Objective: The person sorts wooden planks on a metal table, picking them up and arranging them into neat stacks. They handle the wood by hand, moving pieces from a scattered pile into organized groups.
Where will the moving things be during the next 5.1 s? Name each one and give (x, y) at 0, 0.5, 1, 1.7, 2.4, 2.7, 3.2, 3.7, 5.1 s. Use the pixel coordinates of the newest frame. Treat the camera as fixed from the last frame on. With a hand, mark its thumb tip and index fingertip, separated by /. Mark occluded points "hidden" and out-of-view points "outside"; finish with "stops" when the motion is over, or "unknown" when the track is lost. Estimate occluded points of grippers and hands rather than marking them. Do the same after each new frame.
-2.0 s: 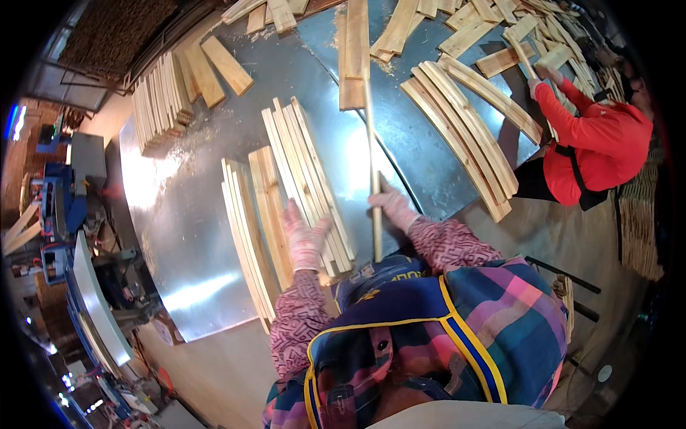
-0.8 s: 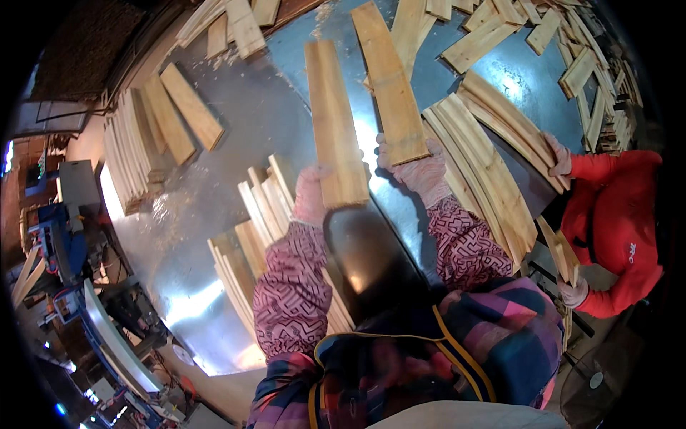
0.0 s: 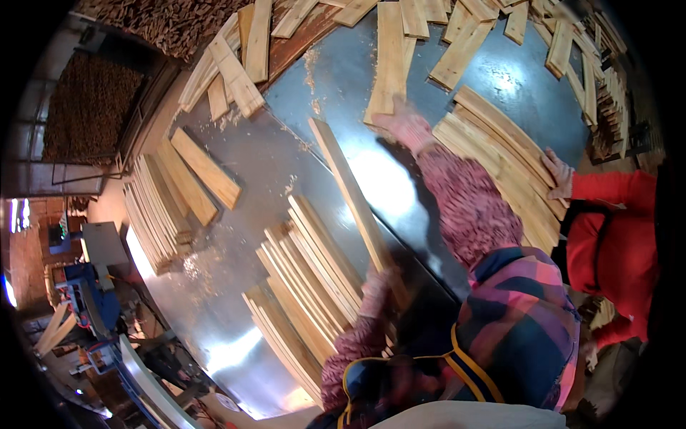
long tan plank: (356, 204) (356, 218) (299, 279) (216, 146) (217, 162) (193, 170) (175, 201) (183, 188) (183, 188)
pair of pale planks: (390, 64) (401, 117) (367, 237) (335, 239) (351, 227) (341, 234) stops
knotty tan plank: (461, 51) (461, 51) (461, 51) (461, 51) (461, 51) (461, 51) (451, 76) (424, 170) (360, 79)
flat yellowish plank: (206, 168) (206, 168) (206, 168) (206, 168) (206, 168) (170, 162) hidden hidden hidden
left hand: (394, 269)/(386, 258) (383, 281)/(388, 263) (328, 334)/(333, 312) (233, 170)/(227, 175) (206, 186)/(202, 184) (188, 193)/(185, 191) (174, 221)/(156, 214) (270, 234)/(235, 215) (365, 144)/(346, 124)
right hand: (374, 120)/(394, 101) (434, 157)/(395, 149) (410, 299)/(408, 283) (392, 317)/(394, 292) (408, 314)/(412, 292) (411, 304)/(412, 289) (387, 91)/(418, 79) (405, 238)/(406, 216) (412, 41)/(406, 45)

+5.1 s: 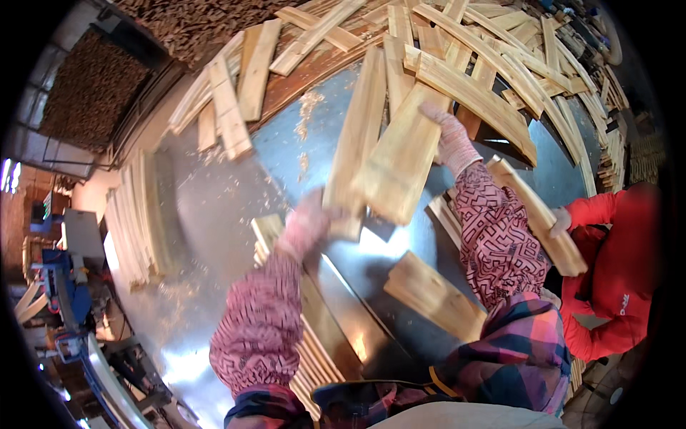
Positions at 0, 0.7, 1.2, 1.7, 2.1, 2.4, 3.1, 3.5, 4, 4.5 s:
bundle of pale planks: (311, 338) (311, 338) (315, 338) (334, 339) (333, 333) (269, 378) (304, 387) (323, 365) (327, 370) (319, 391)
knotty tan plank: (355, 139) (356, 305) (365, 308) hidden hidden hidden hidden hidden hidden hidden
broad pale plank: (405, 150) (417, 298) (376, 309) hidden hidden hidden hidden hidden hidden hidden
knotty pinkish plank: hidden hidden hidden hidden hidden hidden (408, 364) (375, 366) (388, 357) (369, 365)
left hand: (347, 225)/(332, 196) (393, 379)/(372, 368) (290, 381)/(276, 382) (273, 338)/(267, 325) (297, 358)/(282, 340) (256, 423)/(216, 388) outside/(273, 422) (319, 410)/(304, 396) (316, 411)/(302, 402) (376, 393)/(337, 379)
right hand: (419, 115)/(411, 115) (407, 313)/(414, 295) (366, 333)/(383, 305) (343, 314)/(370, 285) (346, 332)/(380, 306) (328, 391)/(337, 357) (361, 369)/(352, 360) (377, 363)/(363, 347) (381, 352)/(374, 347) (365, 371)/(368, 349)

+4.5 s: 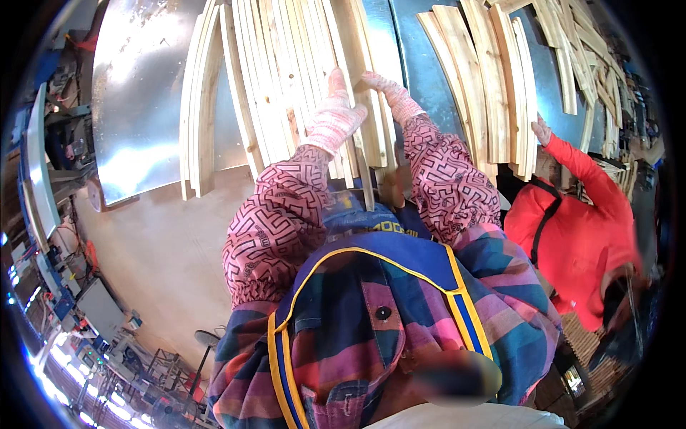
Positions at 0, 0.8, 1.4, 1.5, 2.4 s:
bundle of pale planks: (289, 86) (300, 90) (300, 90) (300, 90) (191, 89)
knotty pinkish plank: (362, 86) outside (397, 20) (399, 58) (260, 48)
right hand: (363, 76)/(365, 77) (366, 47)/(415, 8) (398, 85)/(423, 45) (399, 99)/(410, 68) (270, 109)/(296, 60)

